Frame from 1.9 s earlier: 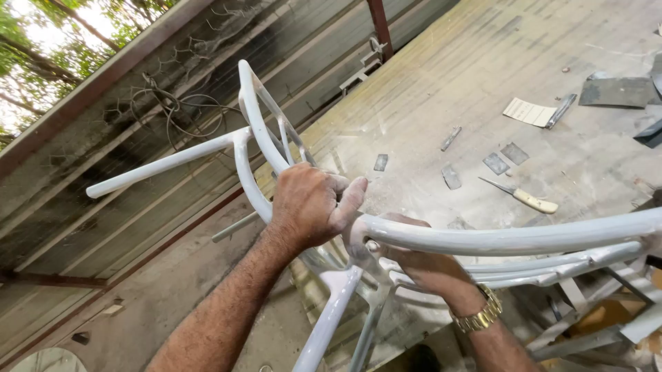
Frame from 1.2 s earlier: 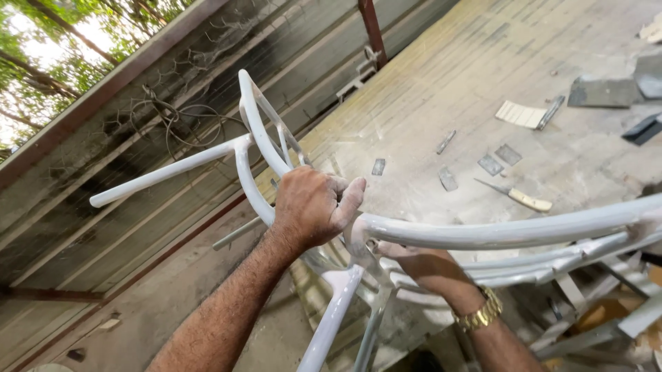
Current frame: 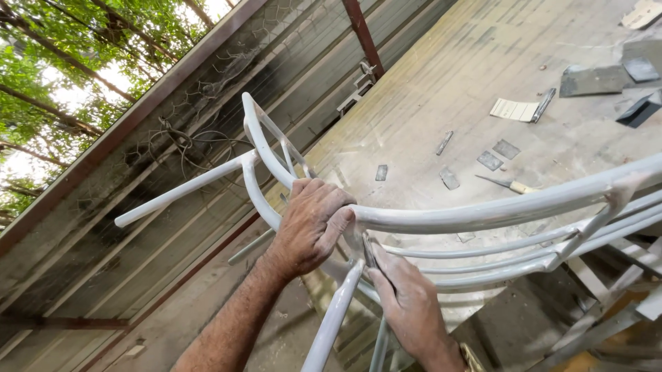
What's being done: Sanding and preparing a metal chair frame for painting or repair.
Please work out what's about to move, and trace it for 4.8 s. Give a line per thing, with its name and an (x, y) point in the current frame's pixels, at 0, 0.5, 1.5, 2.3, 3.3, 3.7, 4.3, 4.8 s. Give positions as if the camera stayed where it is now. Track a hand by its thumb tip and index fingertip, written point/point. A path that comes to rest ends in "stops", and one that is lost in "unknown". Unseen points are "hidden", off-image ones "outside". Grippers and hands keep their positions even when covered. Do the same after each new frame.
small rolled piece of sandpaper: (369, 251) (371, 249) (368, 248) (401, 264) (374, 241) stops
left hand: (349, 209)/(351, 209) (349, 206)/(352, 207) (365, 186)/(333, 210) (364, 184)/(332, 204) (363, 188)/(337, 200) (363, 184)/(340, 201) (364, 182)/(338, 197) (361, 188)/(341, 206)
right hand: (373, 272)/(375, 243) (374, 274)/(378, 240) (372, 270)/(378, 260) (413, 276)/(406, 264) (375, 249)/(370, 245) (372, 248)/(363, 235) (378, 244)/(377, 244) (377, 241)/(374, 235)

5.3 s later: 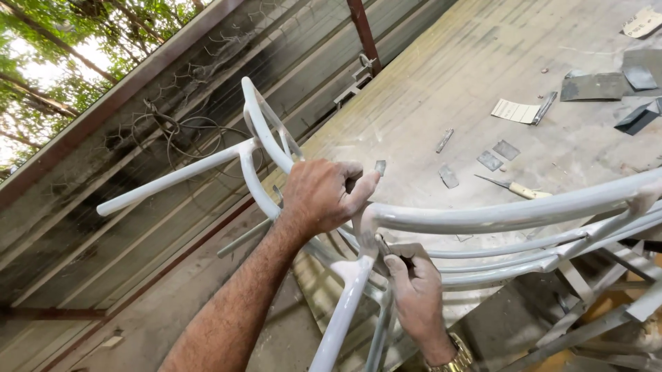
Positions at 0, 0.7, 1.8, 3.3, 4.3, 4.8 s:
small rolled piece of sandpaper: (385, 248) (378, 245) (463, 343) (379, 250) (385, 253) (386, 256)
left hand: (375, 177)/(349, 199) (369, 181)/(347, 202) (375, 240)/(365, 214) (389, 186)/(343, 208) (386, 186)/(355, 211) (388, 187)/(353, 208)
right hand: (391, 257)/(385, 256) (378, 258)/(383, 267) (472, 360)/(470, 355) (379, 263)/(381, 269) (395, 262)/(396, 273) (396, 267)/(389, 270)

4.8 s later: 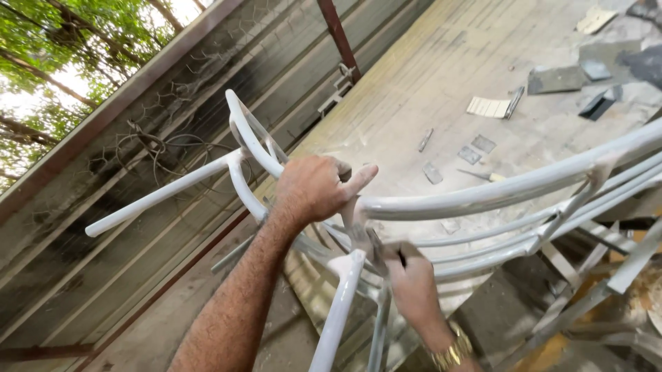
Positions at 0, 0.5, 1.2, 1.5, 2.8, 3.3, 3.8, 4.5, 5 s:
small rolled piece of sandpaper: (376, 243) (373, 239) (372, 229) (370, 231) (369, 235) (436, 325) (410, 292) (365, 236) (360, 228)
left hand: (372, 174)/(341, 199) (370, 172)/(339, 199) (372, 171)/(341, 199) (370, 172)/(340, 200) (370, 170)/(346, 196) (378, 205)/(353, 200) (372, 226)/(362, 208) (367, 174)/(337, 202) (370, 175)/(341, 199)
right hand: (387, 253)/(381, 256) (378, 241)/(374, 251) (378, 241)/(376, 252) (377, 242)/(378, 253) (373, 245)/(373, 257) (434, 325)/(437, 335) unknown

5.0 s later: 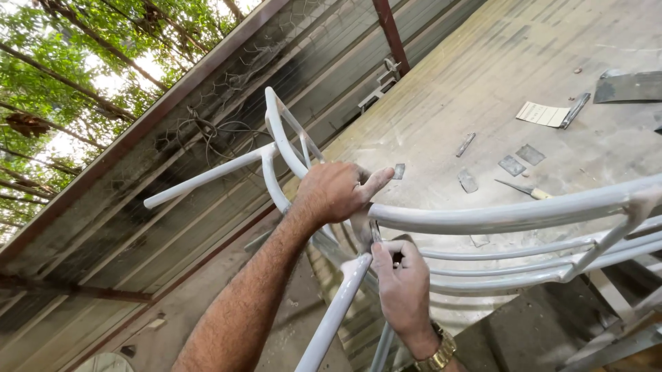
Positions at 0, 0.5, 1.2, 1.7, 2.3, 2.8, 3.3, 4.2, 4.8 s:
small rolled piece of sandpaper: (375, 234) (380, 240) (379, 246) (379, 245) (381, 249) (382, 244) (390, 255) (378, 247) (407, 291)
left hand: (390, 182)/(360, 202) (391, 182)/(362, 206) (390, 178)/(362, 201) (388, 179)/(362, 206) (389, 178)/(361, 203) (389, 176)/(361, 202) (388, 176)/(361, 204) (388, 180)/(362, 207) (385, 199)/(366, 208)
right hand: (379, 249)/(378, 256) (393, 248)/(381, 261) (392, 251)/(380, 263) (391, 251)/(379, 264) (391, 249)/(378, 266) (392, 248)/(380, 264) (400, 263)/(394, 272) (379, 255)/(381, 258) (418, 301)/(419, 302)

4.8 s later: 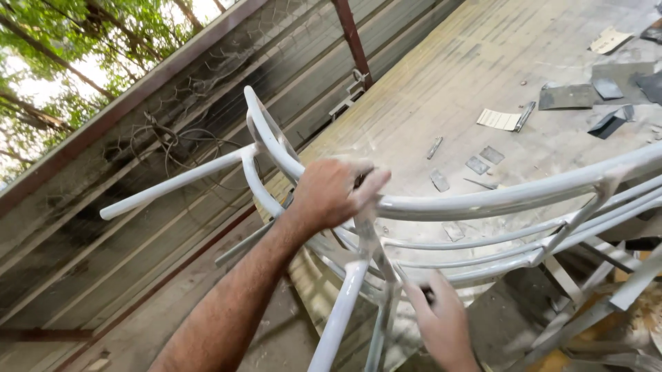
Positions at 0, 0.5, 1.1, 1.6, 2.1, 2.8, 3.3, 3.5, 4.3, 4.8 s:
small rolled piece of sandpaper: (401, 276) (454, 355) (398, 266) (371, 232) (375, 222) (372, 239) (442, 273) (445, 290) (388, 234) (375, 214)
left hand: (385, 182)/(362, 194) (378, 224)/(366, 203) (372, 173)/(353, 200) (372, 164)/(357, 183) (374, 162)/(364, 171) (366, 162)/(353, 175) (372, 197)/(359, 170) (371, 216)/(354, 172) (347, 286)/(323, 270) (345, 288)/(331, 285)
right hand: (413, 284)/(413, 286) (463, 370)/(463, 364) (413, 282)/(396, 269) (372, 242)/(371, 251) (374, 241)/(370, 250) (376, 250)/(367, 244) (464, 290)/(451, 280) (470, 302)/(456, 295) (398, 241)/(389, 253) (386, 214)/(381, 206)

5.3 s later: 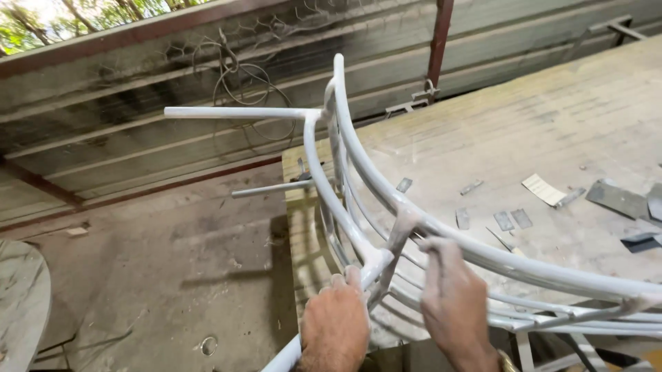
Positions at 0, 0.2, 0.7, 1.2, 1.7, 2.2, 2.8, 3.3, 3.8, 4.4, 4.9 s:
small rolled piece of sandpaper: (419, 240) (410, 235) (409, 234) (412, 239) (410, 234) (458, 269) (433, 252) (407, 248) (407, 243) (415, 251) (406, 259)
left hand: (364, 285)/(353, 278) (357, 285)/(354, 278) (362, 287)/(353, 278) (363, 281)/(354, 274) (368, 282)/(354, 274) (391, 274)/(369, 237) (422, 196)/(415, 181) (429, 188)/(396, 188) (433, 191)/(395, 189) (432, 190)/(394, 193) (433, 190)/(405, 190)
right hand: (430, 248)/(424, 239) (421, 242)/(417, 238) (423, 242)/(417, 237) (423, 242)/(420, 240) (426, 242)/(421, 240) (462, 270)/(453, 260) (453, 273)/(437, 254) (420, 256)/(413, 242) (414, 252)/(406, 244) (432, 276)/(417, 267) (406, 284)/(412, 266)

